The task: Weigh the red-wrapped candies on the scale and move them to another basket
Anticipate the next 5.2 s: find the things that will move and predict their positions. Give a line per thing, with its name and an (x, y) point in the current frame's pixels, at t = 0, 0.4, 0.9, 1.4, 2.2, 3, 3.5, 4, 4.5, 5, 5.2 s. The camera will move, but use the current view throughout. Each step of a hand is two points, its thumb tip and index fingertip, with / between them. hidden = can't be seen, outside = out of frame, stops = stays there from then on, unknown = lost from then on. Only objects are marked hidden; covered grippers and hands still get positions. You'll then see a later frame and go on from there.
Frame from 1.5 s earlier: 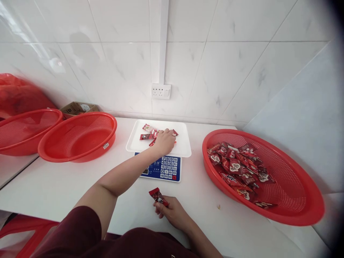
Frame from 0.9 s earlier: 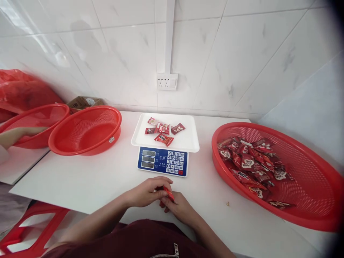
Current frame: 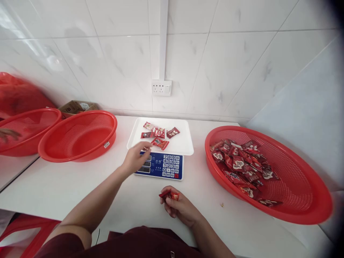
small dark red candy: (146, 135) (147, 134) (115, 143) (81, 154) stops
red and white candy: (159, 133) (159, 133) (159, 133) (159, 133) (159, 133) (159, 133) (149, 132) (89, 133) stops
dark red candy with cartoon face: (164, 193) (162, 199) stops
left hand: (149, 151)/(153, 148) (145, 137)/(150, 132) (111, 123)/(111, 119) (150, 145)/(153, 140) (119, 130)/(119, 126) (151, 138)/(155, 131) (147, 134)/(150, 129) (144, 132)/(150, 125) (134, 125)/(142, 119) (163, 131)/(162, 126) (175, 135)/(175, 132)
right hand: (167, 198)/(163, 194) (164, 203)/(160, 197) (163, 204)/(159, 198) (162, 203)/(158, 197) (160, 205)/(156, 198) (160, 205)/(156, 198) stops

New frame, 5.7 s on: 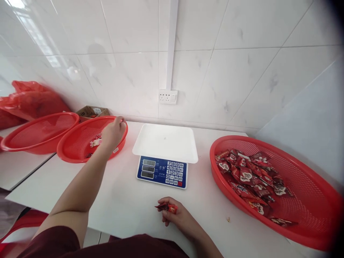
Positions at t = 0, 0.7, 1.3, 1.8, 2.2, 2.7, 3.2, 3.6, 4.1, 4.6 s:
dark red candy with cartoon face: (162, 206) (173, 188) (171, 195) (172, 198) (171, 195) (171, 194) (171, 196) (171, 196) (169, 193) (165, 185)
orange-red candy with yellow lettering: (173, 209) (186, 198) (180, 210) (180, 211) (179, 207) (179, 206) (179, 209) (180, 209) (179, 202) (176, 191)
small orange-red candy: hidden hidden hidden hidden (255, 183) (190, 145) (144, 144) stops
large red square candy packet: hidden hidden hidden (251, 175) (259, 169) (202, 137) (168, 136) (169, 139) stops
orange-red candy with yellow lettering: hidden hidden hidden hidden hidden (199, 151) (175, 147) stops
left hand: (125, 124)/(125, 120) (181, 192)/(188, 201) (182, 202)/(184, 204) (182, 206)/(186, 204) (181, 203)/(185, 200) (179, 203)/(182, 198) (178, 205)/(183, 200) (179, 203)/(183, 201) (179, 198)/(180, 196) (174, 191)/(177, 189)
right hand: (162, 211)/(159, 204) (178, 194)/(177, 182) (234, 181)/(229, 167) (245, 184)/(238, 173) (251, 176)/(251, 169) (190, 141)/(194, 140) (165, 138)/(170, 130) (171, 137)/(174, 129) (177, 197)/(177, 196) (174, 184)/(176, 188)

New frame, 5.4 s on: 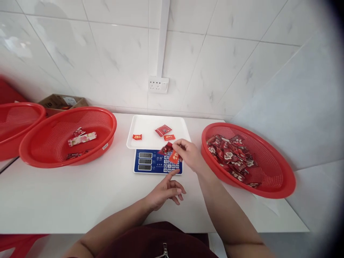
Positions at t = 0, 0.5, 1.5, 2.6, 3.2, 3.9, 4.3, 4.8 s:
dark red candy with cartoon face: (166, 149) (153, 138) stops
orange-red candy with yellow lettering: (175, 156) (165, 139) (162, 141) stops
dark red candy with white picture: hidden hidden hidden (182, 178) (201, 165) (220, 150) (229, 144) (197, 129)
left hand: (182, 191)/(180, 171) (183, 190)/(185, 181) (186, 192)/(190, 188) (180, 182)/(184, 182) (183, 184)/(183, 185) (187, 192)/(186, 189) (188, 195)/(187, 192) (188, 198)/(186, 193)
right hand: (172, 145)/(172, 149) (168, 133)/(166, 132) (237, 175)/(229, 170) (181, 180)/(174, 181) (206, 165)/(201, 162) (211, 156)/(206, 147) (225, 148)/(221, 142) (194, 133)/(195, 129)

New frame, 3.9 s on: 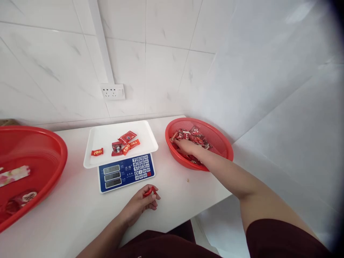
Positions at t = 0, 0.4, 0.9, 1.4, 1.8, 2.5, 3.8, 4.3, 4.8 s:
orange-red candy with yellow lettering: (150, 191) (152, 194) (155, 194) (156, 194) (154, 190) (152, 196) hidden hidden hidden
dark red candy with white picture: (181, 145) (187, 137) (157, 130) (109, 141) stops
orange-red candy with yellow lettering: hidden hidden (157, 140) (142, 145) (166, 188) (166, 203) hidden hidden (164, 200)
left hand: (158, 194)/(158, 191) (159, 197)/(159, 194) (159, 200)/(158, 195) (158, 199)/(158, 195) (154, 191)/(153, 192) (155, 193)/(151, 203) unknown
right hand: (177, 151)/(172, 144) (184, 141)/(181, 137) (153, 135)/(155, 131) (141, 141)/(141, 133) (163, 178)/(158, 179) (155, 190)/(158, 194) (155, 190)/(154, 191) unknown

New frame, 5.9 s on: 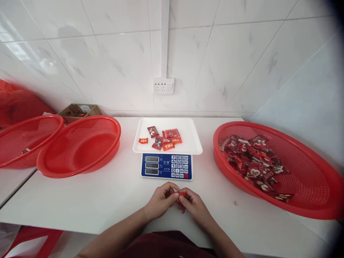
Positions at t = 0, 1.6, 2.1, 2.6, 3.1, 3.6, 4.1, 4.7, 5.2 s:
orange-red candy with yellow lettering: (179, 193) (184, 198) stops
black-framed eyeglasses: hidden hidden hidden (221, 246) (199, 221) (196, 216) (185, 200) (197, 106) (177, 118)

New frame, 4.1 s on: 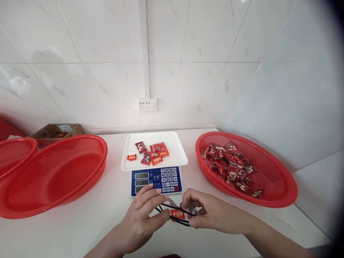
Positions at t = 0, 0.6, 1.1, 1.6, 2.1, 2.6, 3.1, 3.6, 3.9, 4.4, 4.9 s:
orange-red candy with yellow lettering: (177, 214) (177, 214) (177, 214) (177, 214) (179, 214) (168, 214) hidden hidden hidden hidden hidden
dark red candy with white picture: (141, 147) (141, 147) (141, 147) (141, 147) (141, 147) (141, 147) (141, 147) (141, 147) (143, 149) (142, 149) (104, 142)
black-framed eyeglasses: (176, 213) (178, 122) (164, 132) (161, 133) hidden hidden hidden hidden hidden hidden hidden
left hand: (161, 211)/(171, 213) (166, 222)/(167, 204) (164, 214)/(168, 205) (165, 216)/(169, 207) (176, 236)/(181, 214) (170, 220)/(168, 218) (132, 162)/(133, 158) (132, 156)/(135, 150) (136, 152)/(146, 145) (139, 150)/(142, 149) (105, 143)/(105, 143)
right hand: (190, 228)/(187, 212) (179, 125)/(182, 121) (168, 137)/(166, 134) (169, 135)/(167, 135) (187, 180)/(176, 171) (170, 225)/(162, 208) (167, 220)/(162, 215) stops

